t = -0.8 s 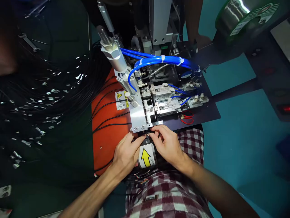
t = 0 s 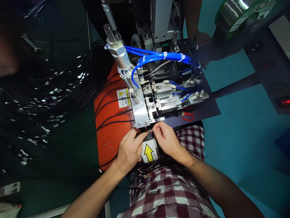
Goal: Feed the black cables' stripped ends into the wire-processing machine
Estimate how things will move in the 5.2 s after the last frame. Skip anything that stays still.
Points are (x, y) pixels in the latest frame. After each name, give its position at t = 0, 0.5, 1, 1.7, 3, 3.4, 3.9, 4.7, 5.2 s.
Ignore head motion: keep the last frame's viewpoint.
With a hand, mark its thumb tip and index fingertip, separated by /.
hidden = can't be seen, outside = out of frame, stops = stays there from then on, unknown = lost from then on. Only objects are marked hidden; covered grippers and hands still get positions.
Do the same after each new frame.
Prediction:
black cable with stripped end: (105, 164) (106, 164) (106, 164) (107, 164) (108, 164) (106, 165) (101, 143) stops
left hand: (141, 137)/(148, 132) (141, 138)/(148, 133) (141, 138)/(148, 133) (142, 141)/(148, 132) (142, 142)/(148, 132) (140, 143)/(145, 133) (134, 147)/(136, 134) (119, 166)/(128, 161) (107, 181)/(120, 171)
right hand: (155, 128)/(154, 131) (155, 127)/(153, 131) (152, 135)/(153, 138) (154, 131)/(154, 134) (152, 127)/(155, 132) (152, 128)/(154, 131) (151, 128)/(154, 131) (180, 138)/(178, 138) (160, 173)/(163, 178)

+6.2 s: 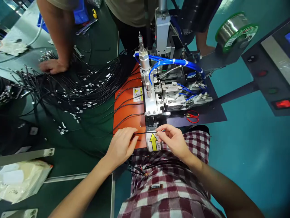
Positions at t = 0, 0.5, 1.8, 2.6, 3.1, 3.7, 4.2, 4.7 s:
left hand: (138, 136)/(140, 131) (154, 136)/(157, 138) (154, 133)/(157, 135) (154, 132)/(155, 133) (157, 135)/(156, 131) (152, 130)/(153, 134) stops
right hand: (156, 132)/(156, 132) (163, 131)/(161, 132) (160, 132)/(161, 135) (162, 134)/(160, 131) (156, 134)/(157, 136) (152, 134)/(154, 138) (156, 134)/(157, 134) (155, 133)/(156, 134)

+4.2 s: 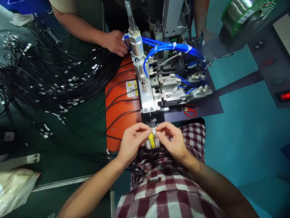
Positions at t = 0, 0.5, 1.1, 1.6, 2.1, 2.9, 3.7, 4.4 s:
black cable with stripped end: (112, 137) (112, 137) (112, 136) (115, 137) (115, 141) (114, 130) stops
left hand: (151, 130)/(150, 132) (152, 130)/(151, 133) (151, 130)/(151, 130) (157, 134)/(155, 134) (153, 127)/(153, 129) (147, 124)/(153, 120) stops
right hand: (154, 133)/(156, 132) (153, 132)/(155, 132) (154, 128)/(157, 133) (156, 131)/(157, 136) (159, 125)/(161, 129) (157, 116)/(159, 120) (159, 119)/(159, 121) (158, 118)/(159, 122)

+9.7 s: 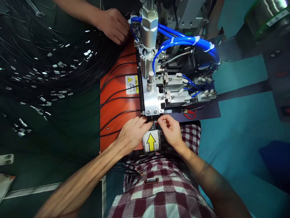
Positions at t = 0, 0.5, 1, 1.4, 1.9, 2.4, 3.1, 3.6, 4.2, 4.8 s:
black cable with stripped end: (106, 135) (107, 134) (107, 135) (107, 135) (109, 135) (109, 137) (112, 140) (113, 137) (106, 122) (106, 122)
left hand: (147, 127)/(152, 123) (147, 127)/(152, 123) (147, 127)/(152, 123) (147, 127)/(151, 123) (146, 126)/(151, 123) (145, 127)/(151, 123) (147, 130)/(153, 122) (148, 128)/(153, 121) (136, 136)/(138, 123) (133, 119)/(137, 107)
right hand: (160, 120)/(159, 123) (160, 120)/(159, 123) (155, 120)/(156, 122) (159, 119)/(158, 122) (159, 125)/(158, 127) (159, 122)/(159, 125) (158, 120)/(163, 124) (158, 120)/(162, 123) (157, 120)/(163, 123) (174, 125)/(171, 128)

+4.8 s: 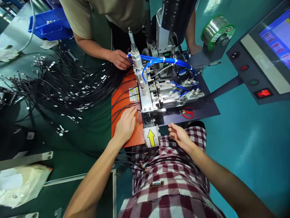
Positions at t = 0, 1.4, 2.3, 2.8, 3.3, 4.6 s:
black cable with stripped end: hidden (102, 154) (116, 140) (117, 140) (116, 142) (117, 145)
left hand: (135, 119)/(139, 110) (113, 154)/(116, 155) (149, 131)/(152, 127) (152, 129)/(153, 130) (152, 130)/(153, 127) (150, 127)/(149, 129)
right hand: (171, 123)/(170, 127) (164, 135)/(166, 141) (154, 130)/(154, 128) (156, 126)/(156, 128) (151, 129)/(153, 131) (151, 134)/(152, 138)

